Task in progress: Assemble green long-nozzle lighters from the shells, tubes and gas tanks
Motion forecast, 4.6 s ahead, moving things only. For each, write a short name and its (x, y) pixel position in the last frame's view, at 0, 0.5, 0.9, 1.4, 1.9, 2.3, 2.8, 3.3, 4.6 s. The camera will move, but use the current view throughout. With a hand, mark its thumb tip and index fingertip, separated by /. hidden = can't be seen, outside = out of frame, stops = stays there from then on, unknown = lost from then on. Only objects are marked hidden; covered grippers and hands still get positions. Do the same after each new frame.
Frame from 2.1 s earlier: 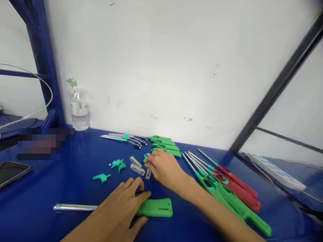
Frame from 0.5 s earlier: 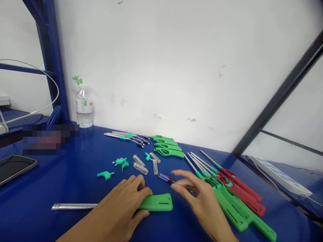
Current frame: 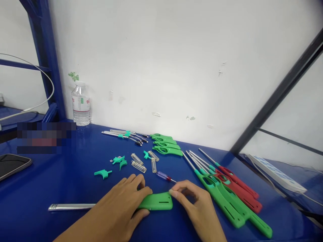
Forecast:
assembled green long-nozzle lighter: (142, 202) (143, 203) (143, 203) (147, 203) (128, 200) stops
small purple-handled screwdriver: (166, 177) (166, 177) (166, 177) (166, 177) (174, 186) (175, 181) (200, 187) (197, 188) (184, 180)
left hand: (142, 208)/(151, 201) (144, 209)/(154, 200) (144, 208)/(154, 201) (153, 210)/(167, 188) (156, 208)/(172, 202) (157, 208)/(171, 205) (159, 207)/(172, 203) (159, 207)/(172, 204) (159, 208)/(174, 201)
right hand: (170, 188)/(170, 194) (169, 193)/(169, 199) (174, 191)/(172, 205) (180, 188)/(171, 179) (183, 189)/(173, 177) (180, 187)/(172, 175) (196, 189)/(196, 177) (191, 191)/(191, 177) (183, 178)/(181, 161)

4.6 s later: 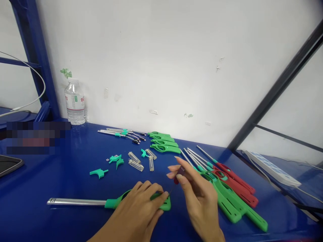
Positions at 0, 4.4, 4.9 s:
small purple-handled screwdriver: (177, 179) (167, 179) (167, 179)
green lighter shell half (base): hidden (167, 145) (147, 171)
green lighter shell half (cover): hidden (167, 142) (148, 167)
left hand: (156, 206)/(171, 198) (126, 165)/(127, 148) unknown
right hand: (180, 176)/(177, 159) (172, 151)/(173, 150) (157, 169)/(151, 168)

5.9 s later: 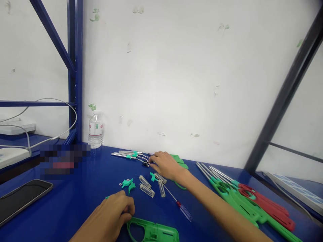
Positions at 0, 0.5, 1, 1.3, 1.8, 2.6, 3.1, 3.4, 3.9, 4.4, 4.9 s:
green lighter shell half (base): (154, 231) (154, 231) (154, 231) (154, 231) (150, 230) (163, 240) outside stops
metal nozzle tube with teal collar and wires: hidden (128, 156) (141, 198) (143, 211) (137, 218) (130, 227) (128, 237) (131, 240) (136, 236) (136, 237) outside
left hand: (124, 214)/(129, 218) (116, 205)/(124, 202) (136, 196)/(149, 190) (137, 213)/(149, 216) unknown
right hand: (150, 168)/(150, 162) (132, 159)/(133, 152) (150, 196)/(150, 198) (154, 214)/(150, 216) (150, 239)/(148, 208) outside/(168, 234) outside/(171, 236) outside/(171, 235) outside/(171, 238) outside/(171, 236) outside

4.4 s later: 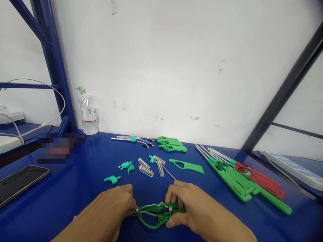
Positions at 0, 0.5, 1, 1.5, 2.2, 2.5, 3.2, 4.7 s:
metal nozzle tube with teal collar and wires: (136, 210) (80, 219) (85, 220) (85, 220) (91, 222) stops
teal plastic trigger: (113, 179) (113, 179) (113, 179) (113, 179) (113, 180) (127, 186) (156, 216) (157, 212)
left hand: (126, 205)/(130, 214) (129, 210)/(140, 216) (141, 208)/(150, 212) (142, 203)/(147, 213) (103, 180)/(114, 180) (121, 183)/(124, 190) (139, 212)/(146, 220) (138, 209)/(146, 219)
right hand: (169, 228)/(169, 209) (169, 225)/(172, 217) (170, 217)/(173, 216) (169, 224)/(174, 223) (166, 222)/(170, 219) (167, 217)/(172, 220) stops

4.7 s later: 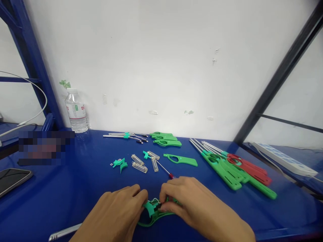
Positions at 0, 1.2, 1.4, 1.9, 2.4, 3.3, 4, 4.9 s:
teal plastic trigger: (150, 208) (149, 197) (149, 196) (149, 194) (152, 205) (151, 207) stops
left hand: (130, 207)/(139, 215) (138, 200)/(143, 198) (133, 201)/(140, 204) (128, 197)/(139, 206) (131, 202)/(141, 211) (125, 207)/(143, 209) (125, 202)/(143, 210) (140, 212)/(144, 218)
right hand: (161, 211)/(164, 213) (155, 202)/(153, 196) (155, 198)/(154, 193) (155, 195)/(156, 191) (161, 207)/(161, 206) (162, 214)/(163, 213) (162, 214)/(163, 216) (161, 211)/(163, 219)

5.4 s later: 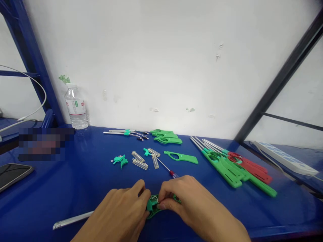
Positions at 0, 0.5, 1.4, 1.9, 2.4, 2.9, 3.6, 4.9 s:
metal nozzle tube with teal collar and wires: (78, 218) (78, 218) (78, 218) (78, 218) (128, 203) (130, 203) hidden (85, 207)
left hand: (143, 206)/(145, 206) (140, 205)/(146, 208) (141, 204)/(148, 207) (124, 203)/(140, 198) (114, 201)/(120, 217) (117, 201)/(119, 212) unknown
right hand: (161, 204)/(159, 210) (161, 204)/(157, 202) (160, 200)/(163, 202) (160, 205)/(163, 202) (159, 207)/(163, 204) (159, 206)/(163, 205) (158, 211)/(163, 207) (158, 212)/(165, 208)

